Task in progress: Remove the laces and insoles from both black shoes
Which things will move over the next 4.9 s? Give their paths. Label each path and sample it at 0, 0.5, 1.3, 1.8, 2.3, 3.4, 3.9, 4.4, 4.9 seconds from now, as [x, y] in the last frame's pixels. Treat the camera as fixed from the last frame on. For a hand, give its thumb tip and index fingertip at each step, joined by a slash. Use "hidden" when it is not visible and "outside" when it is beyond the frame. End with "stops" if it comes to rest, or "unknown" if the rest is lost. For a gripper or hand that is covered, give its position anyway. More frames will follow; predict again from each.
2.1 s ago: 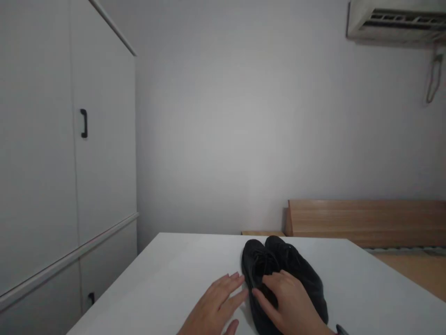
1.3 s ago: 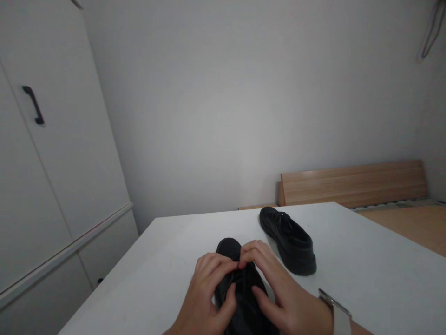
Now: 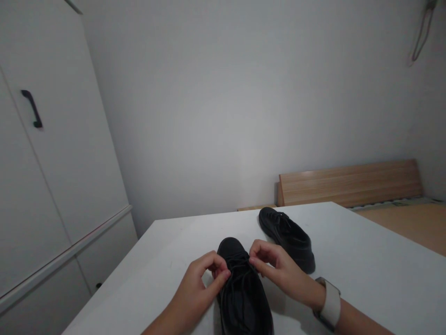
black shoelace: [240, 270] [239, 265] [238, 265] [237, 265] [236, 261] [241, 258] [242, 259] [236, 258] [235, 259]
left hand: [229, 270]/[226, 279] [227, 258]/[222, 269] [229, 260]/[222, 273] [224, 257]/[220, 267] [218, 249]/[211, 254] [223, 255]/[213, 277] [216, 258]/[216, 282] [228, 258]/[223, 266] [228, 259]/[221, 268]
right hand: [248, 259]/[254, 266] [250, 251]/[256, 256] [246, 256]/[252, 261] [249, 250]/[252, 259] [253, 248]/[258, 246] [264, 229]/[258, 241] [267, 232]/[261, 238] [258, 243]/[250, 256] [247, 253]/[246, 256]

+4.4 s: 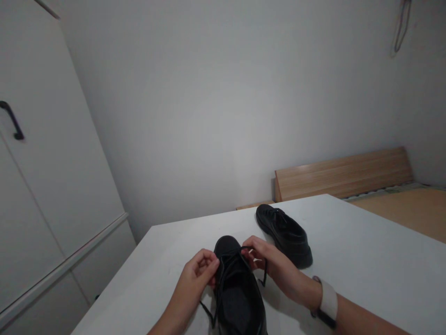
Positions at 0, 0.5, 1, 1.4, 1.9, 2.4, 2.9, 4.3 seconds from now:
left hand: [223, 259]/[219, 267] [223, 260]/[218, 269] [224, 263]/[218, 273] [221, 261]/[219, 267] [219, 259]/[214, 258] [211, 248]/[210, 262] [222, 263]/[212, 278] [220, 260]/[220, 261]
right hand: [252, 241]/[246, 255] [243, 252]/[243, 255] [244, 254]/[245, 260] [245, 254]/[244, 256] [245, 251]/[244, 250] [249, 242]/[250, 248] [244, 258]/[249, 261] [243, 251]/[238, 250]

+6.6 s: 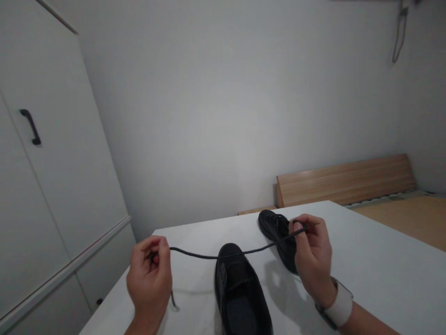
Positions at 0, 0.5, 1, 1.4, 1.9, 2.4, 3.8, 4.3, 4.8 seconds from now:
black shoe: [242, 291] [242, 291] [242, 291] [235, 292] [232, 291] [232, 289] hidden [231, 273] [226, 288]
black shoelace: [230, 255] [184, 267] outside [150, 312] [136, 310] [121, 311] stops
gray insole: hidden hidden hidden hidden hidden hidden [161, 235] [145, 307] [148, 304]
left hand: [166, 240]/[161, 239] [145, 235]/[141, 235] [186, 248]/[190, 246] [212, 295]/[203, 290] [183, 283]/[185, 282] [214, 269]/[217, 254] unknown
right hand: [295, 223]/[296, 221] [204, 192]/[210, 190] [224, 270]/[215, 282] [255, 322]/[249, 323] [247, 310]/[243, 322] [258, 324]/[246, 321] [159, 249]/[149, 251] outside/[189, 318] [245, 332]/[224, 316]

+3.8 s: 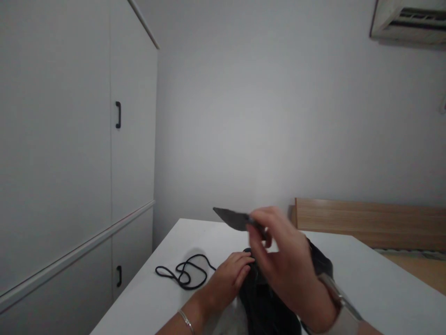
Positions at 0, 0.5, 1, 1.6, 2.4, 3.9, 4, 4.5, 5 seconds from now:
black shoe: hidden [262, 271] [255, 283] [214, 231] [217, 237] [220, 239] stops
black shoe: [319, 262] [319, 262] [319, 262] [319, 262] [307, 260] [278, 280] stops
black shoelace: [302, 242] [302, 242] [302, 242] [302, 242] [302, 242] [302, 242] [302, 242] [273, 289] [275, 287]
gray insole: [237, 220] [196, 274] [185, 276] stops
right hand: [251, 227]/[244, 226] [235, 319]/[232, 293] [271, 322]/[253, 304] [218, 252]/[211, 233] [298, 254]/[309, 269] [280, 285]/[268, 267] [281, 287]/[269, 266] [283, 287]/[278, 281] [289, 282]/[285, 284]

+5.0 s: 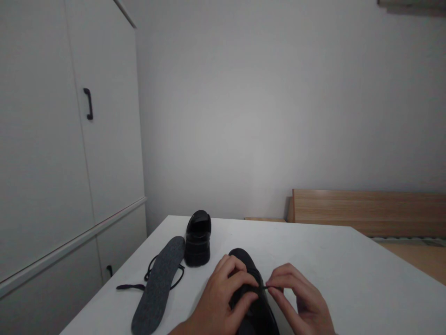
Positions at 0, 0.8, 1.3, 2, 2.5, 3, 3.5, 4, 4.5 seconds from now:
black shoelace: [263, 288] [268, 290] [269, 291] [267, 297] [270, 292] [274, 288] [270, 289] [267, 295] [258, 292]
left hand: [254, 292]/[259, 289] [254, 293]/[259, 290] [255, 297]/[259, 292] [257, 298]/[256, 296] [258, 300]/[258, 298] [254, 297]/[255, 297] [250, 294]/[251, 296] [253, 297]/[251, 299] [237, 272]/[231, 306]
right hand: [271, 289]/[267, 292] [285, 288]/[277, 297] [284, 285]/[276, 295] [283, 302]/[277, 308] unknown

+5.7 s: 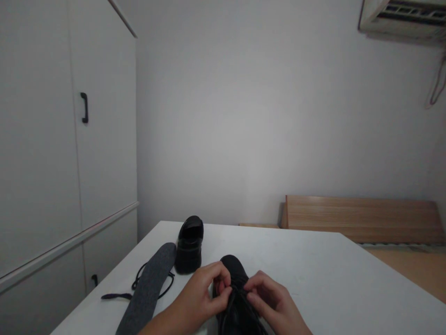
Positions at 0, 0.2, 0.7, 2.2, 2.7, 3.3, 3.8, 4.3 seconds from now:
black shoelace: [238, 291] [238, 291] [238, 288] [238, 289] [237, 286] [236, 283] [239, 283] [242, 282]
left hand: [227, 292]/[227, 293] [229, 286]/[228, 288] [231, 274]/[225, 267] [226, 291]/[222, 290] [225, 282]/[222, 286] [223, 268]/[218, 264] [218, 255]/[212, 265] [207, 245]/[206, 261]
right hand: [246, 293]/[244, 292] [246, 289]/[247, 298] [253, 282]/[251, 283] [248, 288]/[246, 287] [251, 280]/[252, 289] [258, 281]/[258, 277] [264, 271]/[264, 273] [294, 263]/[285, 260]

